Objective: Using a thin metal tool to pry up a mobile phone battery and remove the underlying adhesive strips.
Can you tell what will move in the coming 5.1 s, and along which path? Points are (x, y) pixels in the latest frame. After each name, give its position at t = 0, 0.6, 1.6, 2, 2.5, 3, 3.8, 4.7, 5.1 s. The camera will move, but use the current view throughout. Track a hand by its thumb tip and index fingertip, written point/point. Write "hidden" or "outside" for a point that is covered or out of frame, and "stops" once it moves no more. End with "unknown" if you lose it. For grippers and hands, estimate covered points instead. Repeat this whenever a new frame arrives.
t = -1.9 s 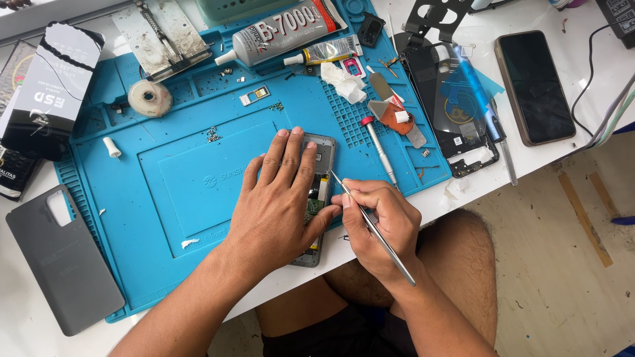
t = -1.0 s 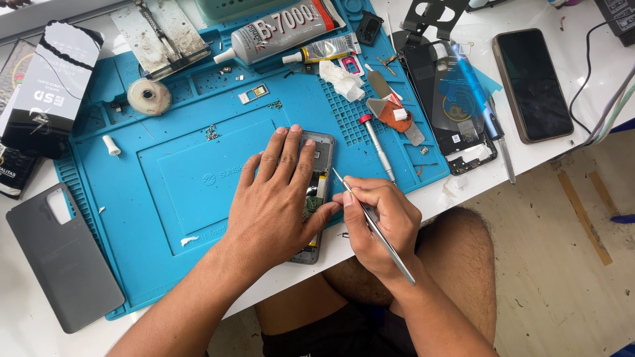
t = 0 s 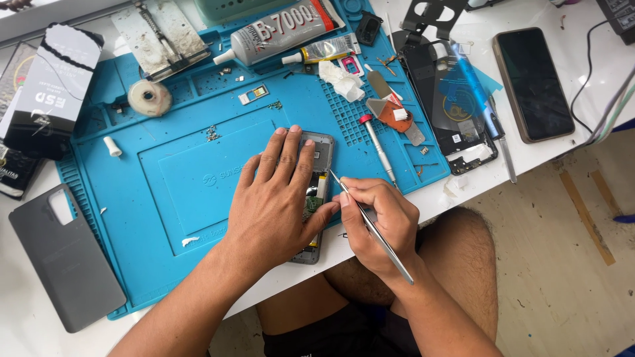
right hand: (345, 195)/(350, 194) (341, 191)/(346, 189) (342, 190)/(347, 191) (345, 190)/(349, 188) (341, 189)/(344, 186) (345, 194)/(349, 192) (340, 188)/(343, 185) (345, 188)/(346, 180) (345, 191)/(348, 188)

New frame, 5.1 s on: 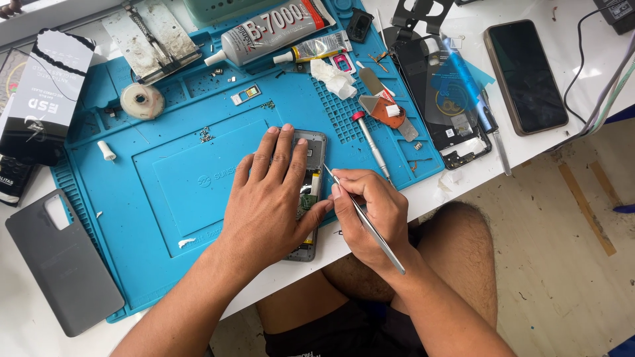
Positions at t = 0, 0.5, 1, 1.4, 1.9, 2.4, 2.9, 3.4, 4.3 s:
thin metal pry tool: (364, 219) (361, 214) (365, 218) (359, 214) (365, 217) (358, 212) (353, 212) (357, 213) (368, 211)
right hand: (337, 188)/(340, 186) (335, 183)/(337, 181) (338, 189)/(341, 187) (334, 184)/(337, 181) (336, 187)/(340, 184) (332, 182)/(334, 177) (331, 178)/(334, 177) (334, 176)/(338, 180) (340, 180)/(341, 180)

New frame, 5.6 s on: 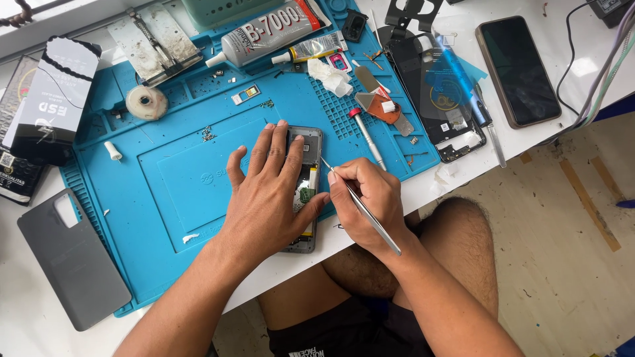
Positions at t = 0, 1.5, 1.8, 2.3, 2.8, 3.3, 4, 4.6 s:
right hand: (333, 176)/(335, 180) (332, 170)/(335, 166) (333, 175)/(336, 174) (331, 171)/(334, 174) (329, 169)/(335, 164) (332, 173)/(336, 174) (331, 171)/(333, 174) (329, 168)/(332, 167)

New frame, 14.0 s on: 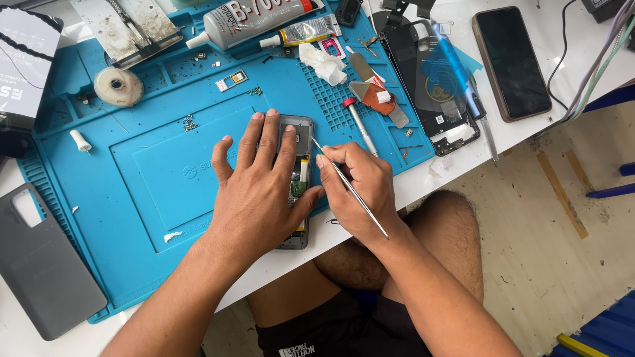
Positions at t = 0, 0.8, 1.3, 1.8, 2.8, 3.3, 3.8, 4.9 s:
thin metal pry tool: (350, 187) (352, 192) (348, 185) (357, 190) (363, 183) (359, 192) (351, 185) (358, 184)

